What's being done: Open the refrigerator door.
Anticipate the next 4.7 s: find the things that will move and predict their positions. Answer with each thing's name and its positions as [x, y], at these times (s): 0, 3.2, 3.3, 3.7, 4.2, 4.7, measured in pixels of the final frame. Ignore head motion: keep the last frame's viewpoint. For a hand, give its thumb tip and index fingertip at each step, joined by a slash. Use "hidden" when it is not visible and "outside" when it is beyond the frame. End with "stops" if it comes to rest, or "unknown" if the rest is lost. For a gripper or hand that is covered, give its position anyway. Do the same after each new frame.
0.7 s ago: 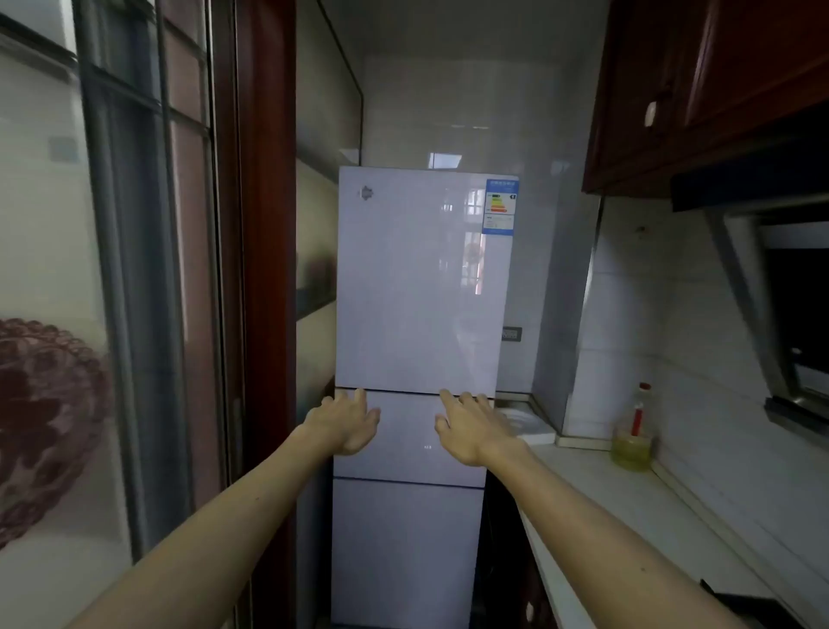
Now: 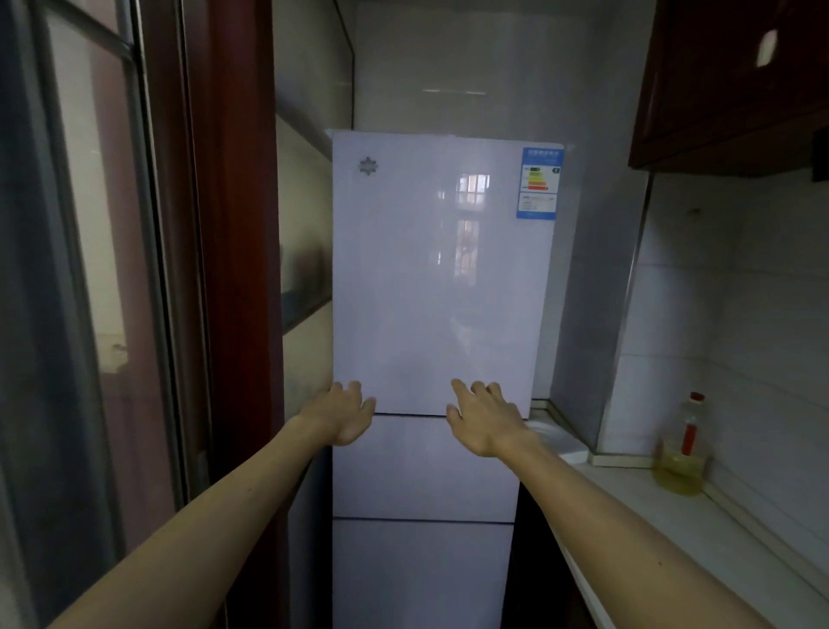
white upper refrigerator door: [442, 275] [419, 260] [423, 261] [428, 268] [439, 267] [471, 277]
right hand: [450, 403]/[455, 381] [331, 248]/[341, 214] [331, 248]/[341, 214] [327, 249]/[340, 213] [337, 258]/[357, 209] [388, 259]/[418, 206]

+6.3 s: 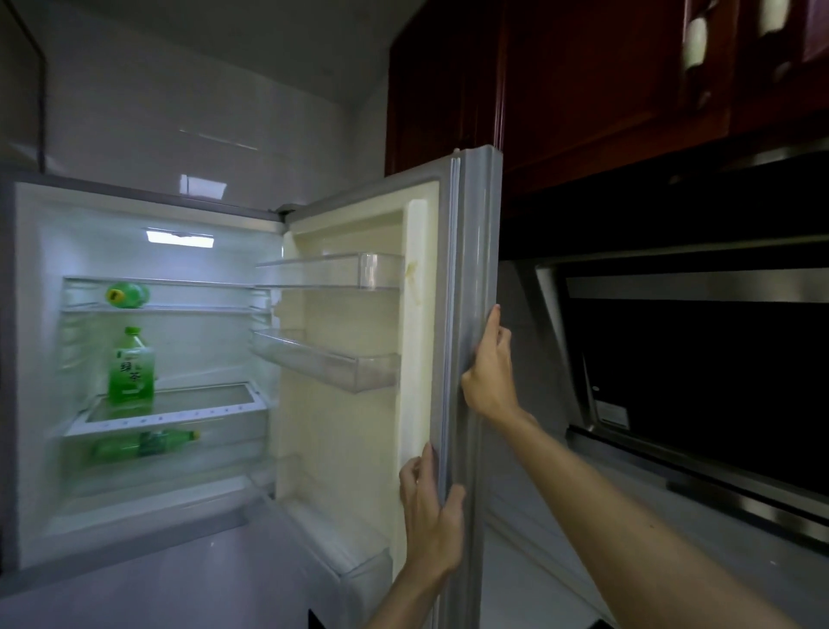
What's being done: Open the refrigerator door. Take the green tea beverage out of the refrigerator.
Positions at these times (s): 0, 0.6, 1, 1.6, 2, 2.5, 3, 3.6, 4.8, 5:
white upper refrigerator door: [363, 396] [387, 389] [396, 387] [396, 384] [391, 380] [412, 364] stops
left hand: [459, 483]/[430, 443] [506, 470]/[470, 428] [514, 464]/[480, 421] [515, 462]/[482, 423] [493, 452]/[463, 417] [359, 463]/[342, 426] [119, 494]/[100, 489] [109, 463]/[89, 460] [118, 405]/[102, 404] [123, 403]/[107, 400]
right hand: [476, 370]/[501, 304] [495, 362]/[524, 307] [500, 357]/[528, 306] [517, 351]/[528, 315] [508, 366]/[514, 331] [406, 433]/[419, 408] [223, 468]/[245, 438] [200, 447]/[216, 419] [177, 392]/[190, 377] [175, 388]/[189, 372]

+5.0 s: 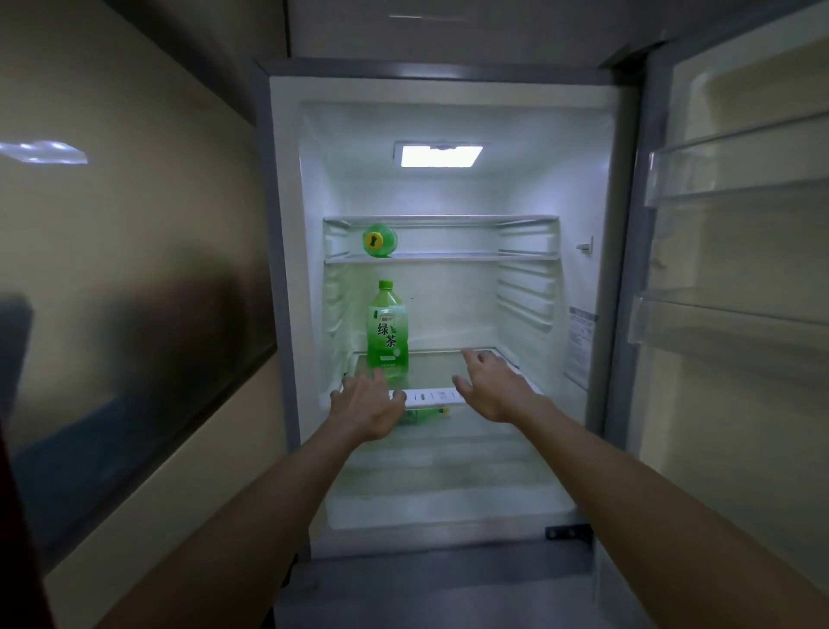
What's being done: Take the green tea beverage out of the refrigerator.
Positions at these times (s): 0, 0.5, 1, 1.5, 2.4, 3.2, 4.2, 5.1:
large green tea bottle: [387, 332] [387, 332] [387, 332] [386, 331] [403, 341] [440, 367] [607, 611] hidden
green bottle cap: [386, 285] [386, 285] [386, 285] [384, 283] [403, 278] [443, 280] [602, 404] hidden
left hand: [398, 390]/[378, 380] [391, 350]/[375, 349] [380, 324]/[387, 344] [369, 330]/[385, 340] [376, 348]/[406, 357] [406, 390]/[440, 400] outside unknown
right hand: [456, 374]/[466, 348] [428, 334]/[435, 311] [380, 311]/[398, 283] [373, 310]/[385, 291] [388, 309]/[405, 288] [424, 326]/[446, 296] [595, 563]/[605, 430] unknown

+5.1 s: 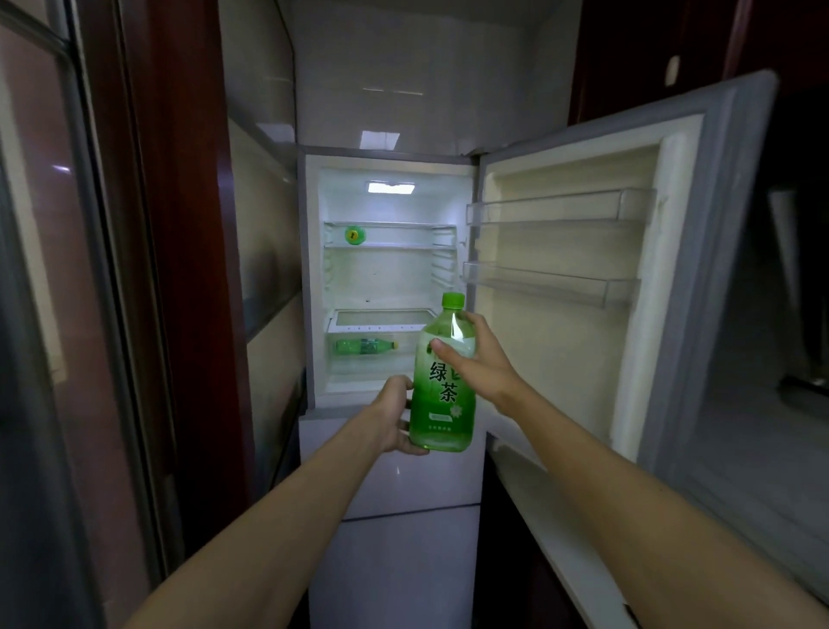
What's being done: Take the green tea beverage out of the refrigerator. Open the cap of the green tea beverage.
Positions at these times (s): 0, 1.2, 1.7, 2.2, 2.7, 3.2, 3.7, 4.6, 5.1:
large green tea bottle: [446, 379] outside hidden hidden hidden hidden hidden hidden hidden
green bottle cap: [453, 300] outside hidden hidden hidden hidden hidden hidden hidden
left hand: [417, 390]/[431, 407] outside unknown
right hand: [431, 341]/[451, 313] outside unknown

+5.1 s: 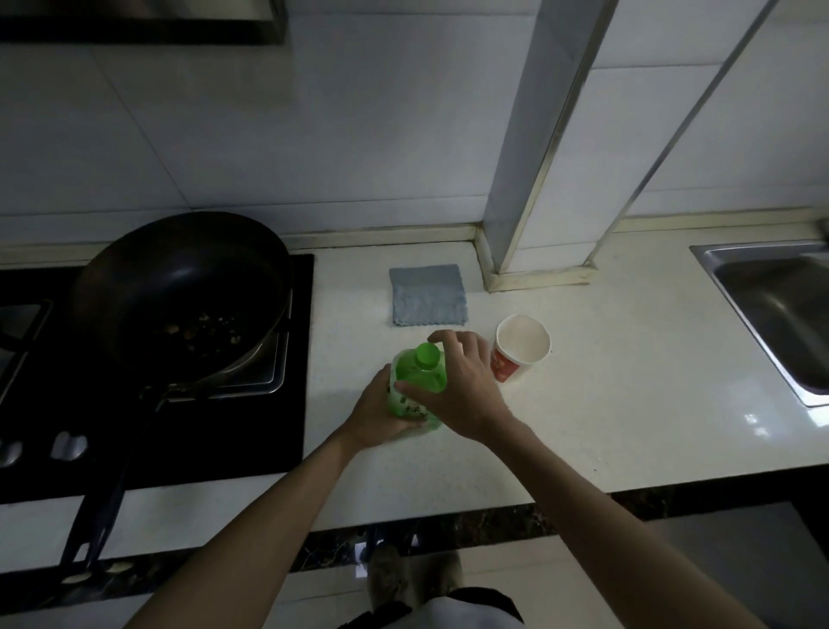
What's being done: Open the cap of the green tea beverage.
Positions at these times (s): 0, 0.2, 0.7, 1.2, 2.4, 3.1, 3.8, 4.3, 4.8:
green bottle cap: [426, 354] [422, 354] [422, 357] hidden hidden hidden [456, 358] [498, 425] [506, 430]
right hand: [397, 386]/[429, 340] [401, 347]/[437, 348] [402, 350]/[434, 358] [396, 357]/[414, 332] [381, 373]/[396, 320] [387, 363]/[388, 336] [448, 371]/[458, 356] [491, 433]/[491, 410] [501, 435]/[506, 398]

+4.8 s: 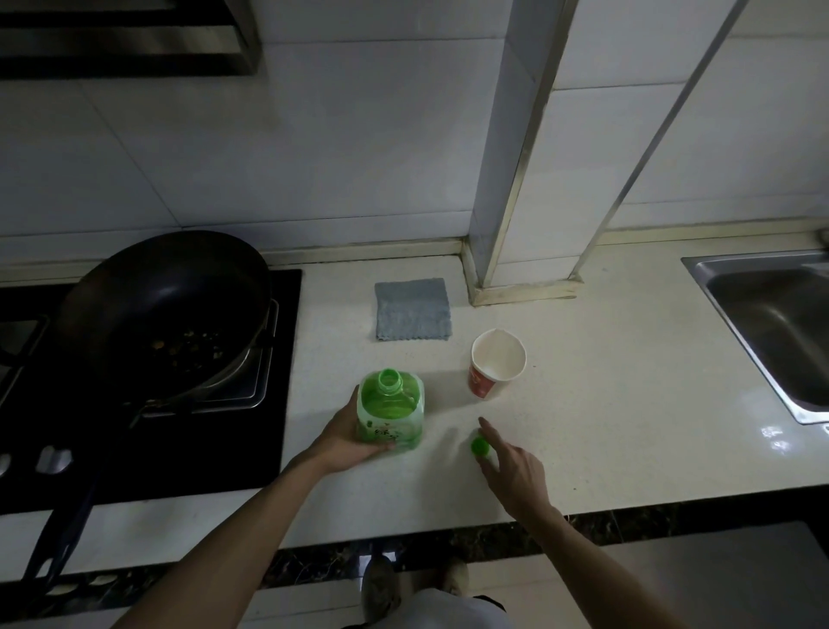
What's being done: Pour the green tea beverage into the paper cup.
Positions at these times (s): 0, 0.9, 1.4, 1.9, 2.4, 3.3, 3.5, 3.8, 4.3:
large green tea bottle: [390, 411] [389, 410] [400, 398] [368, 355] [371, 353] [369, 334] [370, 333] [371, 327] [374, 327]
red and white paper cup: [495, 362] [498, 359] [495, 367] [473, 370] stops
left hand: [397, 450]/[381, 396] [405, 450]/[385, 405] [410, 439]/[386, 390] [359, 394]/[352, 336] [342, 379]/[351, 324] [339, 358]/[351, 306] [340, 355]/[352, 304] [341, 354]/[354, 300] [340, 355]/[358, 300]
right hand: [478, 452]/[484, 414] [476, 387]/[506, 343] [476, 392]/[503, 352] [457, 398]/[475, 349] stops

